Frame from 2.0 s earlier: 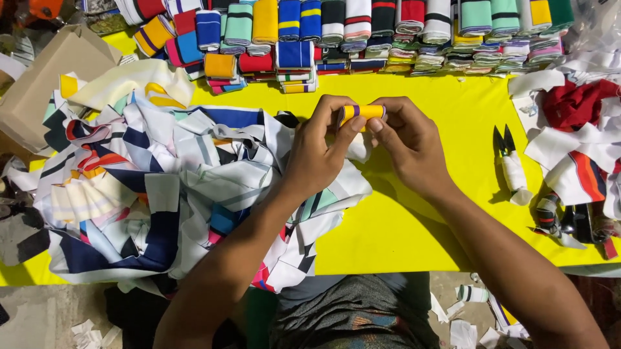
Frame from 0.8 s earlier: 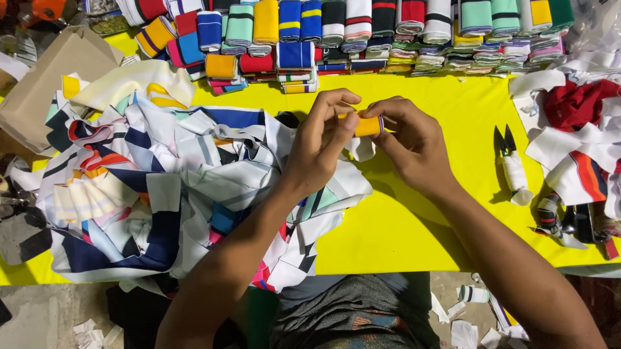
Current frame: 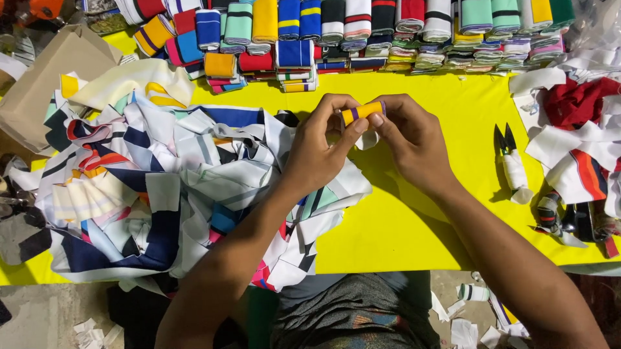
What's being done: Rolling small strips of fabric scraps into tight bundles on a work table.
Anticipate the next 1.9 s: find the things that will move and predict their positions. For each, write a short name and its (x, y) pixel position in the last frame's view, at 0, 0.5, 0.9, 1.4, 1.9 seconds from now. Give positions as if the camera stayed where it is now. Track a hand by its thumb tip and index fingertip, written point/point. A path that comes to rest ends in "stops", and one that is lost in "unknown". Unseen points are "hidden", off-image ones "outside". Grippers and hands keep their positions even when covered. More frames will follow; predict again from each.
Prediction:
right hand: (377, 119)/(368, 107) (374, 124)/(367, 108) (377, 125)/(367, 106) (376, 117)/(376, 84) (376, 115)/(377, 87)

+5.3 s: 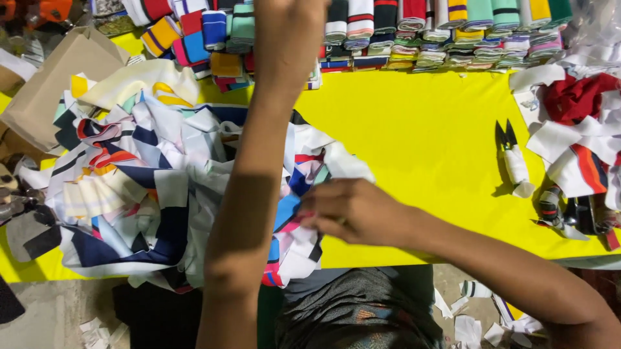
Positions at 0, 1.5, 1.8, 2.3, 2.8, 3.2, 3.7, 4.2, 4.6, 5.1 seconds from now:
blue fabric strip with black and pink stripes: (288, 212) (285, 118) (394, 117) (372, 119) (414, 123) (384, 112) (403, 124) (398, 119) (389, 124) (391, 123)
left hand: (378, 5)/outside (392, 109)/(395, 94) (359, 128)/(348, 121) (391, 120)/(390, 108) (391, 134)/(386, 109) (379, 115)/(384, 104) (391, 117)/(400, 97) (390, 148)/(384, 154) (392, 120)/(381, 119) (383, 118)/(387, 106)
right hand: (301, 225)/(298, 219) (388, 124)/(382, 124) (502, 90)/(499, 107) (390, 151)/(384, 127) (459, 119)/(467, 132) (420, 133)/(407, 129) (408, 127)/(407, 139) (399, 101)/(407, 132) (397, 131)/(405, 149) (397, 118)/(398, 101)

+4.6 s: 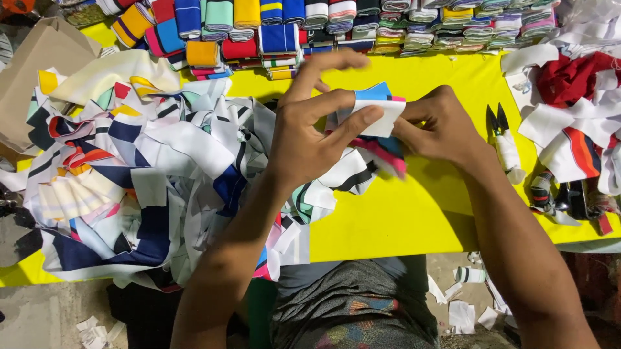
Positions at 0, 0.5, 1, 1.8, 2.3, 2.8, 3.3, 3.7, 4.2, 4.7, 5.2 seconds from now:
left hand: (377, 110)/(367, 109) (370, 108)/(374, 95) (375, 118)/(354, 88) (367, 110)/(365, 100) (364, 108)/(364, 101) (359, 103)/(363, 107) (365, 111)/(365, 103) (364, 107)/(366, 104) (365, 108)/(370, 109) (365, 107)/(370, 100) (365, 109)/(368, 97)
right hand: (387, 121)/(395, 139) (385, 108)/(386, 89) (382, 105)/(375, 105) (380, 108)/(370, 102) (379, 109)/(371, 95) (388, 100)/(379, 96) (393, 95)/(387, 112) (386, 102)/(378, 101) (388, 103)/(379, 102) (380, 108)/(376, 98) (373, 108)/(371, 93)

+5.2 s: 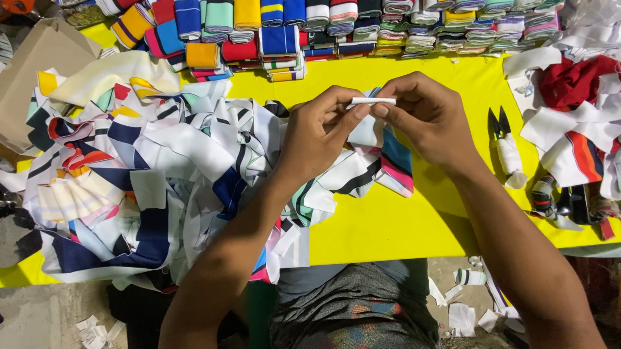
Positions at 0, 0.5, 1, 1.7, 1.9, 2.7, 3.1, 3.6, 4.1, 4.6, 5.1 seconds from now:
left hand: (365, 112)/(367, 100) (355, 108)/(365, 96) (367, 119)/(368, 101) (364, 113)/(365, 96) (362, 111)/(362, 96) (364, 117)/(365, 99) (352, 109)/(361, 99) (362, 116)/(364, 100) (363, 114)/(363, 94) (362, 111)/(364, 93) (348, 110)/(359, 98)
right hand: (372, 112)/(370, 96) (385, 110)/(379, 97) (395, 106)/(379, 98) (373, 112)/(369, 99) (373, 115)/(368, 102) (375, 112)/(375, 97) (382, 110)/(380, 99) (385, 108)/(377, 96) (375, 110)/(373, 95) (375, 109)/(373, 94) (384, 114)/(377, 107)

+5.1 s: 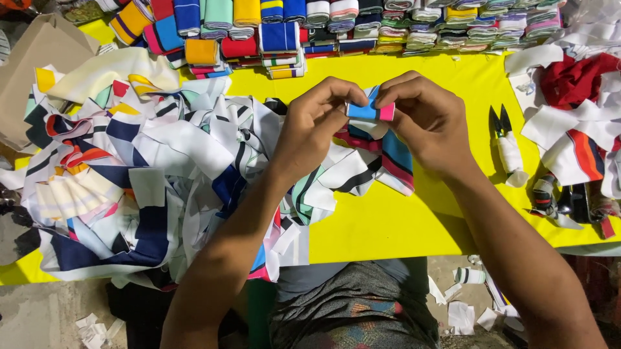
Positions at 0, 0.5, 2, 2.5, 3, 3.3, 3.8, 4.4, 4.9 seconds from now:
blue fabric strip with black and pink stripes: (371, 112) (370, 101) (372, 100) (375, 111) (371, 102) (371, 99) (370, 98) (366, 104) (370, 98)
left hand: (350, 107)/(361, 95) (361, 110)/(362, 88) (359, 107)/(366, 92) (356, 112)/(367, 100) (366, 112)/(366, 92) (363, 108)/(363, 94) (359, 106)/(359, 91) (384, 126)/(367, 72) (364, 109)/(362, 77)
right hand: (385, 111)/(379, 104) (376, 107)/(377, 90) (377, 109)/(378, 94) (388, 119)/(375, 107) (379, 108)/(372, 94) (379, 108)/(375, 90) (377, 109)/(376, 90) (376, 107)/(370, 96) (383, 104)/(375, 89)

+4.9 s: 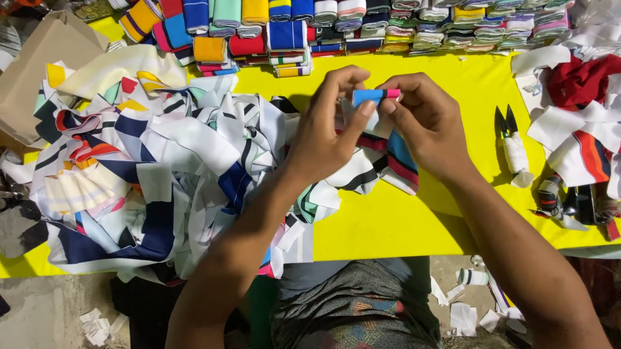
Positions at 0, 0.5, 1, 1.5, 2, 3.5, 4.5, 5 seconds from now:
left hand: (370, 108)/(368, 76) (362, 101)/(370, 87) (369, 111)/(370, 94) (367, 107)/(369, 92) (369, 108)/(373, 91) (369, 104)/(372, 92) (368, 104)/(369, 91) (363, 101)/(366, 90)

